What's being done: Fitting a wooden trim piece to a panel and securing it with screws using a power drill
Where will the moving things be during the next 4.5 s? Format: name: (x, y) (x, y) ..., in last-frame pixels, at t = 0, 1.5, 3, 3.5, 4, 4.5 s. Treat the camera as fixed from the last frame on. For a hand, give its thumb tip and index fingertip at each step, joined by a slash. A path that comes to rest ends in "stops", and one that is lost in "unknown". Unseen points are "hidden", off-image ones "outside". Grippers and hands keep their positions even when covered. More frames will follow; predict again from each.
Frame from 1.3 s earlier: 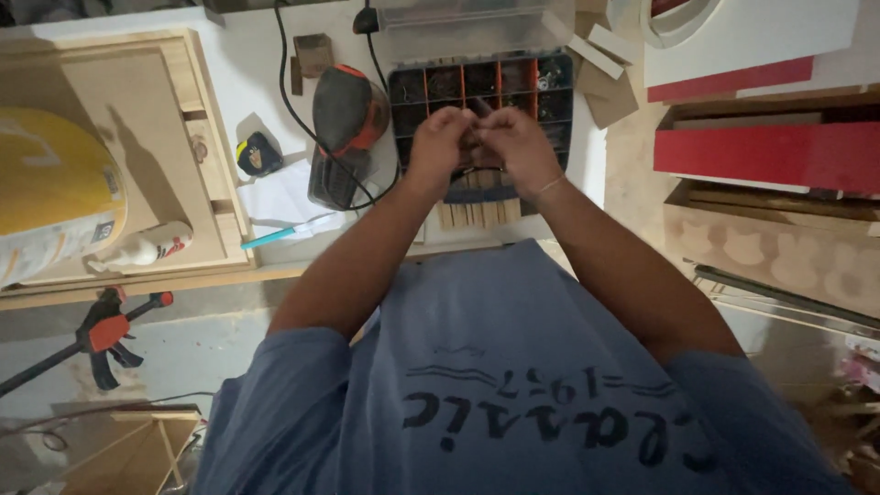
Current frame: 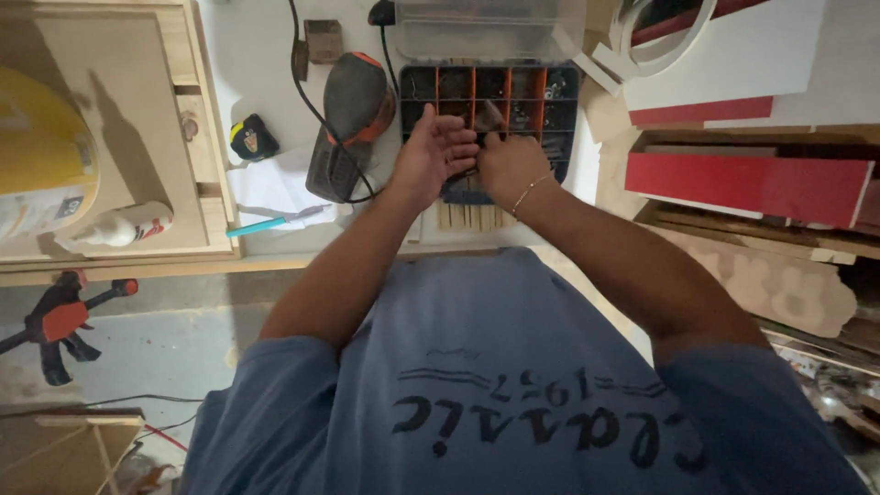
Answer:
clear plastic organizer lid: (490, 26) (490, 26) outside outside (515, 126) (397, 138)
bunch of dark screws: (451, 148) (447, 150) (439, 179) (414, 259) (394, 324) (376, 381)
left hand: (427, 108)/(462, 122) (418, 102)/(466, 112) (437, 152)/(450, 172) (411, 271)/(430, 287) (424, 286)/(438, 289) (355, 367)/(366, 373)
right hand: (480, 163)/(493, 167) (473, 177)/(488, 165) (556, 18)/(555, 23) outside (598, 143)/(600, 130) (424, 223)/(444, 216)

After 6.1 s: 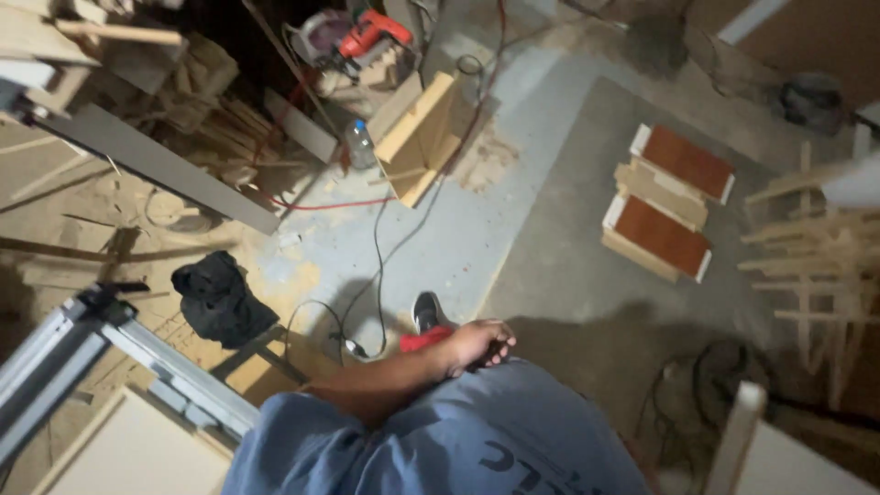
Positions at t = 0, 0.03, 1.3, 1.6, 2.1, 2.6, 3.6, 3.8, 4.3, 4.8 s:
orange power drill: (371, 33) (371, 33) (362, 2) outside outside (281, 58) (137, 303) (89, 353) (157, 414) (201, 387)
bunch of dark screws: (494, 349) (491, 334) hidden hidden hidden hidden (286, 458) (266, 484) outside hidden
left hand: (507, 335)/(512, 340) (502, 320)/(508, 327) (416, 213)/(434, 216) (423, 200)/(443, 197) (438, 214)/(454, 207) (422, 279)/(432, 274) (262, 474)/(261, 461) outside/(238, 493) outside outside
right hand: (611, 485)/(601, 475) (609, 450)/(599, 443) (397, 37)/(412, 39) (395, 31)/(403, 36) (385, 25)/(393, 39) (317, 67)/(330, 85) (142, 254)/(179, 276) (88, 297)/(157, 319) (186, 385)/(194, 372) (252, 339)/(250, 332)

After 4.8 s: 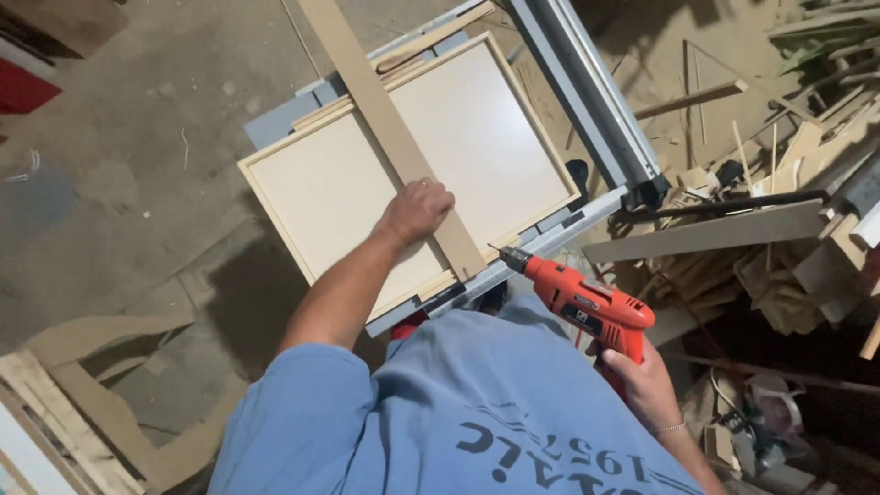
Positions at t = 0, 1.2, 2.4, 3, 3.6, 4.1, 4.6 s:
orange power drill: (588, 302) (566, 314) (568, 301) (567, 298) stops
dark screw: (465, 272) (454, 274) hidden (474, 262) stops
left hand: (442, 201)/(440, 216) (457, 263)/(461, 257) (488, 263)/(485, 259) (463, 271)/(466, 252) (478, 265)/(474, 253) (481, 266)/(475, 263) (476, 272)/(478, 251)
right hand: (605, 351)/(602, 338) (578, 368)/(589, 343) (589, 352)/(606, 298) (586, 348)/(605, 294) (583, 346)/(603, 294) (580, 352)/(599, 296) (590, 343)/(597, 294)

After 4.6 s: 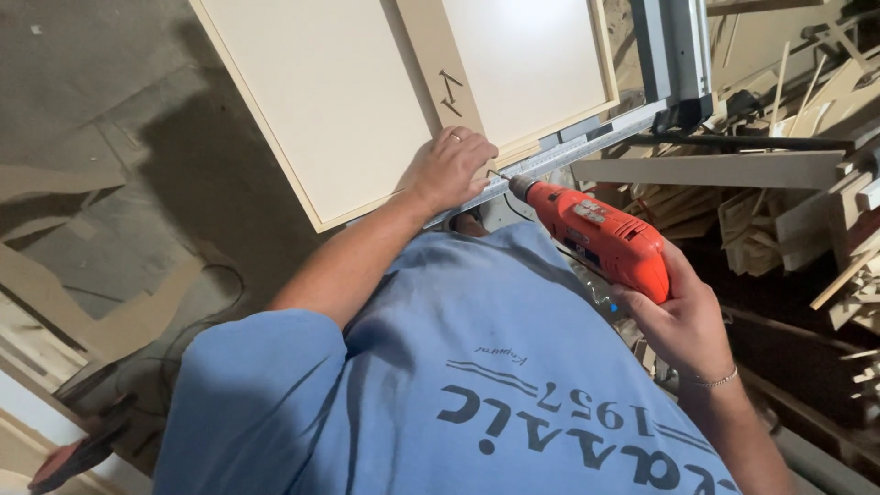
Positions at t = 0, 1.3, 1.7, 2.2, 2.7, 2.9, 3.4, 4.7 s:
orange power drill: (598, 232) (586, 193) (584, 189) (588, 184) (586, 183) (587, 180) (569, 186) (576, 193)
left hand: (483, 183)/(491, 158) (490, 158)/(492, 167) (492, 158)/(493, 166) (469, 151)/(488, 142) (471, 157)/(494, 142) stops
right hand: (617, 290)/(636, 237) (622, 247)/(630, 193) (618, 242)/(628, 189) (626, 236)/(633, 184) (624, 233)/(633, 179) (624, 232)/(629, 176) (613, 235)/(606, 171) (619, 245)/(618, 172)

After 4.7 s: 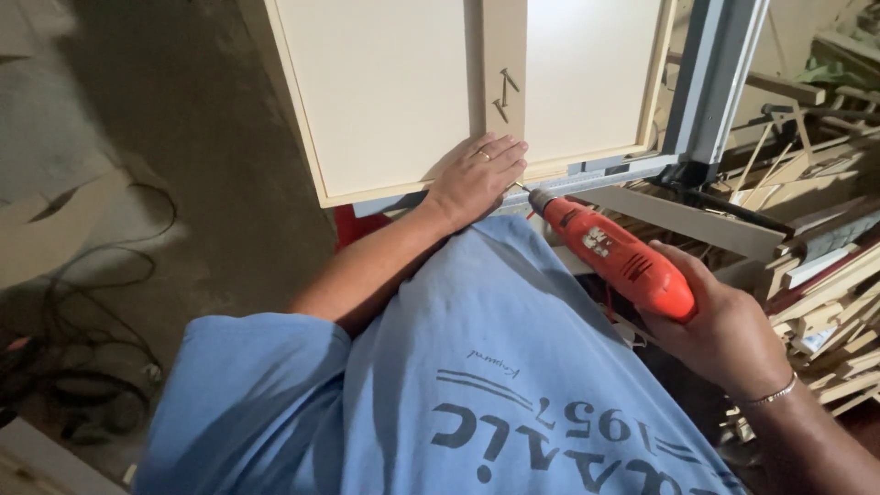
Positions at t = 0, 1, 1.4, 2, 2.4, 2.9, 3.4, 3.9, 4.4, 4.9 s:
orange power drill: (613, 254) (605, 246) (607, 243) (650, 296) (619, 318) (607, 309) (611, 306) (603, 304) (593, 306) (589, 308)
dark screw: hidden hidden hidden hidden (516, 126) (502, 136) (504, 161) (473, 269) (497, 222) (501, 213)
left hand: (502, 174)/(525, 163) (505, 172)/(526, 162) (501, 172)/(526, 160) (488, 195)/(519, 168) (509, 164)/(521, 144) (484, 126)/(489, 130) (496, 162)/(496, 165) (459, 274)/(468, 272) (490, 222)/(487, 217) (491, 212)/(490, 207)
right hand: (645, 318)/(659, 247) (635, 307)/(648, 242) (639, 303)/(649, 239) (664, 361)/(686, 311) (621, 368)/(638, 329) (605, 355)/(624, 318) (608, 349)/(622, 311) (602, 345)/(616, 309) (593, 346)/(607, 311) (588, 347)/(604, 312)

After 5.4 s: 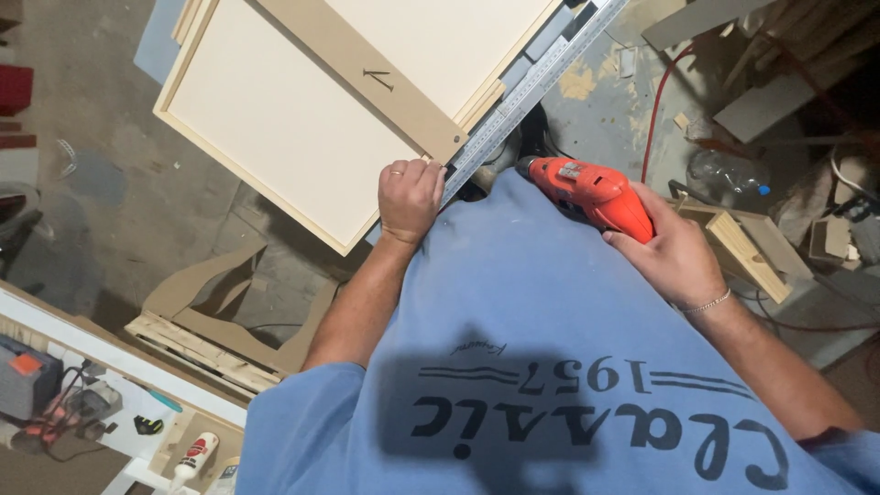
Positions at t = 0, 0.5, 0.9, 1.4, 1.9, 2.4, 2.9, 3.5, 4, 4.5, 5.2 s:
orange power drill: (591, 193) (589, 193) (589, 192) (584, 191) (583, 191) (554, 188) (527, 184) (500, 194) (487, 192) (494, 179) (493, 160)
dark screw: (443, 166) (442, 168) (442, 167) (429, 165) (435, 162) (434, 159) (435, 157) (437, 157) (436, 155) (435, 156) (442, 149)
left hand: (442, 166)/(436, 169) (441, 166)/(431, 176) (441, 167)/(433, 177) (426, 167)/(432, 157) (433, 164)/(438, 160) (437, 159)/(438, 151) (438, 155)/(440, 151) (441, 154)/(441, 149) (438, 146)/(437, 151) (430, 146)/(433, 156) (433, 138)/(438, 146)
right hand: (611, 237)/(622, 182) (611, 237)/(620, 183) (610, 236)/(619, 181) (609, 236)/(615, 181) (612, 241)/(614, 183) (600, 250)/(599, 193) (570, 247)/(574, 189) (544, 255)/(541, 184) (526, 253)/(519, 179) (539, 236)/(537, 151) (540, 213)/(541, 122)

